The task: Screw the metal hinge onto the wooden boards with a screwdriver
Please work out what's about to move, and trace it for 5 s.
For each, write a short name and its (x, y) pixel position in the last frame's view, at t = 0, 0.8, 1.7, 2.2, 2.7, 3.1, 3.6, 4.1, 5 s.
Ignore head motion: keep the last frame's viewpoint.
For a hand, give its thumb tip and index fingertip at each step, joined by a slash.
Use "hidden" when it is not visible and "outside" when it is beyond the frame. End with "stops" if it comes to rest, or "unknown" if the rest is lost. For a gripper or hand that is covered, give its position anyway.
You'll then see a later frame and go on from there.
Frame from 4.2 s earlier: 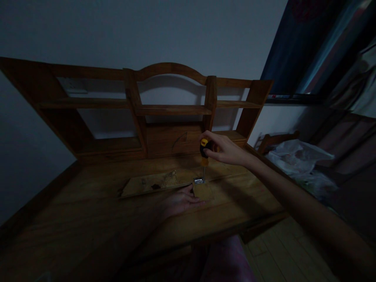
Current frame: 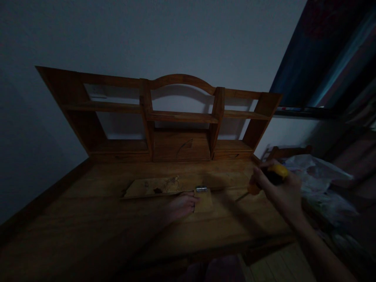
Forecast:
yellow and black screwdriver: (264, 179) (217, 172) (206, 168) (203, 166) (204, 164) (207, 169) (211, 172) (215, 173) (218, 168)
right hand: (254, 170)/(259, 174) (208, 168)/(214, 168) (202, 172)/(201, 163) (203, 164)/(196, 150) (204, 162)/(199, 147) (203, 168)/(201, 156) (208, 170)/(208, 161) (213, 169)/(214, 166) (216, 163)/(219, 161)

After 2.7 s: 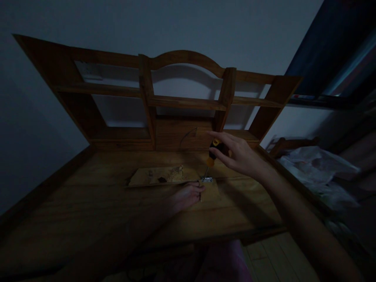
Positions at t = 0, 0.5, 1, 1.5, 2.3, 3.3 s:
yellow and black screwdriver: (213, 154) (216, 159) (221, 162) (224, 163) (228, 159) (228, 160)
right hand: (213, 152)/(207, 135) (212, 158)/(210, 145) (217, 161)/(217, 151) (223, 160)/(224, 156) (226, 153)/(229, 151) (226, 155)/(229, 152)

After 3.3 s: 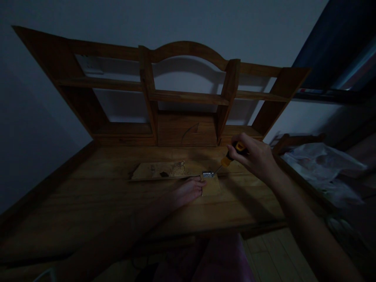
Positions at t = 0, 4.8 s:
right hand: (228, 149)/(231, 146) (224, 148)/(225, 142)

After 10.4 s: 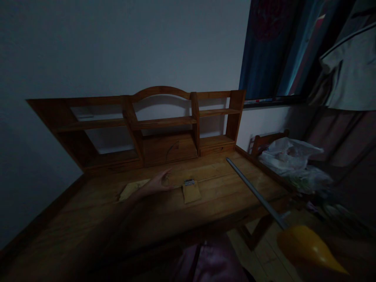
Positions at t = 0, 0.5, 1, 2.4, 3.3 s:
yellow and black screwdriver: hidden hidden hidden (344, 198) (269, 178)
long wooden board: (175, 179) (175, 178) (171, 177) (225, 162) (225, 159)
small wooden block: (192, 193) (192, 194) (190, 196) (240, 177) (238, 169)
metal hinge: (189, 183) (189, 183) (188, 183) (236, 167) (234, 161)
left hand: (173, 187)/(172, 170) (171, 189)/(169, 168) (168, 186)/(168, 167) (220, 172)/(217, 151) (223, 165)/(216, 149)

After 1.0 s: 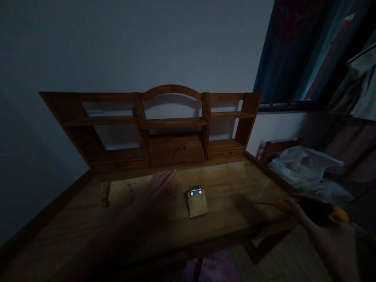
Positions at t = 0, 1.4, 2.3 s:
yellow and black screwdriver: hidden outside (285, 192)
long wooden board: (178, 182) (234, 170) (234, 166)
small wooden block: (197, 204) (249, 187) (247, 178)
metal hinge: (196, 190) (246, 176) (244, 169)
left hand: (174, 191)/(176, 171) (229, 179)/(227, 156) (232, 172)/(225, 154)

